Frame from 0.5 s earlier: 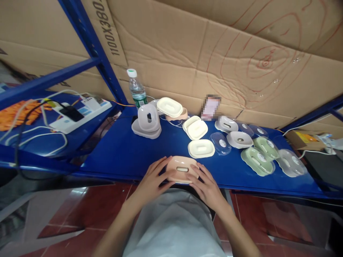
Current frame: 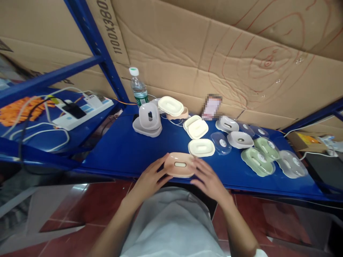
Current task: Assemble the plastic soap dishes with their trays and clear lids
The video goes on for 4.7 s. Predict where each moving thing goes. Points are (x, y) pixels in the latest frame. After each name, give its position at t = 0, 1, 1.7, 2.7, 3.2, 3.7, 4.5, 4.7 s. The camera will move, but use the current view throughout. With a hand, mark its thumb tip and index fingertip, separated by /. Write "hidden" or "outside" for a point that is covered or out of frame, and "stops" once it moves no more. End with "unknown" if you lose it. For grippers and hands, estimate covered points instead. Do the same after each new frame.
pink soap dish: (180, 165) (183, 167) (180, 168) (165, 142) stops
clear lid with sticker: (221, 143) (192, 161) (182, 165) (167, 139) stops
cream tray: (202, 148) (202, 148) (202, 148) (191, 155) (187, 163) (184, 167) (188, 167) (188, 168)
lavender soap dish: (240, 140) (240, 140) (240, 140) (240, 140) (208, 146) (188, 155) (188, 158) (188, 159)
clear lid with sticker: (245, 129) (245, 129) (245, 129) (245, 129) (245, 129) (245, 129) (228, 116) (228, 117)
left hand: (169, 175)/(174, 167) (171, 175)/(170, 154) (172, 176)/(173, 159) (178, 168)/(187, 161) (177, 171)/(182, 168) (180, 168)/(184, 153) (180, 170)/(185, 162) (180, 169)/(184, 162)
right hand: (194, 179)/(189, 166) (196, 178)/(194, 161) (185, 181)/(178, 169) (211, 164)/(206, 152) (212, 158)/(207, 147) (184, 171)/(182, 162) (228, 117)/(227, 114) (228, 120)/(226, 117)

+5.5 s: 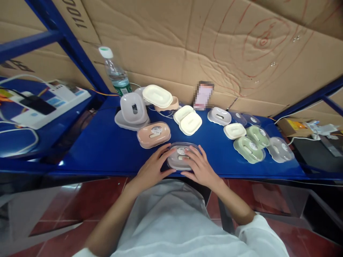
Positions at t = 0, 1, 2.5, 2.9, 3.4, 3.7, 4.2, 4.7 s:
lavender soap dish: (182, 157) (182, 158) (149, 157) (159, 146) (161, 143) (164, 142) (167, 141) (163, 135)
clear lid with sticker: (182, 153) (182, 156) (149, 155) (169, 139) (162, 141) (163, 140) (166, 139) (163, 133)
cream tray: (191, 124) (191, 124) (196, 138) (196, 143) (199, 140) stops
left hand: (174, 169)/(176, 149) (175, 168)/(176, 152) (144, 171)/(137, 156) (163, 156)/(159, 144) (158, 154)/(150, 141) (156, 153)/(151, 140) (161, 153)/(155, 140) (143, 122)/(135, 111)
right hand: (183, 170)/(180, 160) (185, 170)/(178, 163) (196, 151)/(193, 146) (191, 146)/(187, 136) (171, 149)/(164, 140) (169, 147)/(161, 138) (171, 150)/(165, 139) (168, 145)/(164, 131)

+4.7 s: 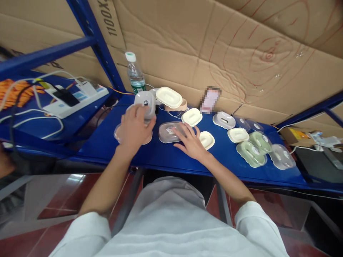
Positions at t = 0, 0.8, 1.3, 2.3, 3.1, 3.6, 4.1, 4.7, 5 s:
cream tray: (205, 141) (201, 148) (204, 156) (194, 158) hidden hidden hidden hidden hidden
lavender soap dish: (145, 104) (171, 109) (203, 147) (194, 150) (193, 152) stops
clear lid with sticker: (243, 124) (243, 124) (243, 124) (246, 124) (195, 148) stops
left hand: (156, 119)/(150, 108) (168, 129)/(171, 122) (197, 160)/(201, 155) (186, 160)/(187, 156) (187, 160)/(185, 139) (187, 160)/(185, 144) (186, 160)/(187, 144) (187, 162)/(190, 145) (188, 162)/(191, 145)
right hand: (175, 142)/(173, 129) (207, 160)/(213, 145) (213, 157)/(212, 146) (246, 122)/(248, 119) (203, 163)/(195, 158) (199, 166)/(195, 162) (198, 165)/(191, 157) (199, 164)/(195, 151) (199, 165)/(197, 151)

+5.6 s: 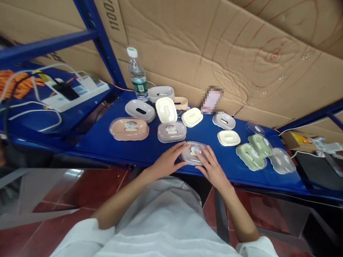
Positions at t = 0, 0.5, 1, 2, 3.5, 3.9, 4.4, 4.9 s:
lavender soap dish: (193, 153) (194, 152) (195, 151) (196, 152) (213, 144) stops
clear lid with sticker: (195, 151) (196, 149) (195, 149) (195, 149) (216, 141) stops
cream tray: (166, 111) (166, 111) (166, 111) (166, 111) (165, 123) (167, 127) (166, 136) (163, 130)
lavender soap dish: (140, 111) (140, 111) (140, 111) (140, 111) (140, 111) (140, 111) (142, 106) (176, 139)
left hand: (187, 162)/(190, 145) (174, 138)/(178, 135) (133, 104)/(132, 98) (188, 163)/(188, 152) (179, 135)/(188, 126) (128, 105)/(127, 103) (131, 106)/(132, 105) (165, 144)/(168, 140)
right hand: (197, 166)/(197, 153) (202, 163)/(202, 150) (200, 165)/(196, 153) (201, 164)/(199, 151) (220, 154)/(234, 141) (166, 159)/(162, 144) (171, 162)/(168, 146) (196, 160)/(198, 144)

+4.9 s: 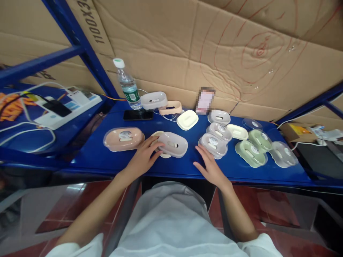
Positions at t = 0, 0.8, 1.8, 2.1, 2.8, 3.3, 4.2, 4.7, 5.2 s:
pink soap dish: (124, 139) (124, 139) (124, 139) (124, 139) (124, 139) (124, 139) (124, 139) (124, 139) (112, 139)
clear lid with sticker: (125, 136) (125, 136) (125, 136) (125, 136) (125, 136) (125, 136) (125, 136) (125, 136) (113, 136)
cream tray: (159, 137) (169, 165) hidden hidden hidden hidden hidden hidden hidden
lavender soap dish: (173, 144) (169, 154) (169, 153) (169, 152) (169, 154) (164, 157) (163, 158) (166, 157) (160, 136)
clear lid with sticker: hidden hidden (176, 120) (175, 124) (166, 138) (165, 153) (163, 154) (167, 154) (160, 134)
left hand: (162, 151)/(165, 146) (162, 165)/(161, 158) (161, 163)/(160, 157) (162, 163)/(161, 156) (162, 163)/(154, 146) (161, 165)/(153, 144) (161, 166)/(155, 146) (162, 168)/(155, 147) (120, 148)/(113, 135)
right hand: (195, 164)/(195, 147) (179, 168)/(173, 158) (176, 123)/(177, 119) (177, 132)/(171, 119) (160, 151)/(158, 130) (158, 170)/(155, 149) (157, 168)/(152, 149) (166, 171)/(159, 154) (156, 147)/(156, 130)

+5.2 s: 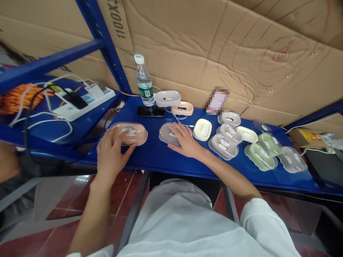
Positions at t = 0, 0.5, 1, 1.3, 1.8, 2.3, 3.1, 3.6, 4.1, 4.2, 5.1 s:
lavender soap dish: (173, 134) (162, 131) stops
clear lid with sticker: (173, 132) (163, 127) stops
cream tray: (202, 129) (201, 136) (189, 156) (186, 154) (185, 160) (186, 161) hidden hidden hidden hidden hidden
pink soap dish: (182, 109) (182, 109) (182, 109) (182, 109) (186, 148) (186, 150) stops
lavender soap dish: (168, 99) (168, 99) (168, 99) (168, 99) (168, 99) (168, 99) (171, 102) (189, 117) (191, 120) stops
clear lid with sticker: hidden hidden hidden hidden hidden hidden (163, 105) (163, 105) (165, 107) (166, 109) (186, 153)
left hand: (136, 143)/(129, 130) (164, 161)/(170, 151) (181, 167)/(184, 163) (178, 165)/(181, 160) (178, 163)/(182, 149) (180, 163)/(184, 156) (180, 165)/(183, 158) (180, 165)/(183, 159) (179, 165)/(183, 159) (180, 165)/(183, 159) (179, 164)/(177, 147)
right hand: (169, 144)/(169, 127) (195, 146)/(194, 141) (197, 135)/(187, 131) (188, 113)/(185, 113) (196, 156)/(190, 153) (193, 159)/(189, 156) (176, 108)/(175, 105) (184, 113)/(186, 108) (173, 112)/(170, 100) (175, 111)/(172, 100) (191, 161)/(184, 147)

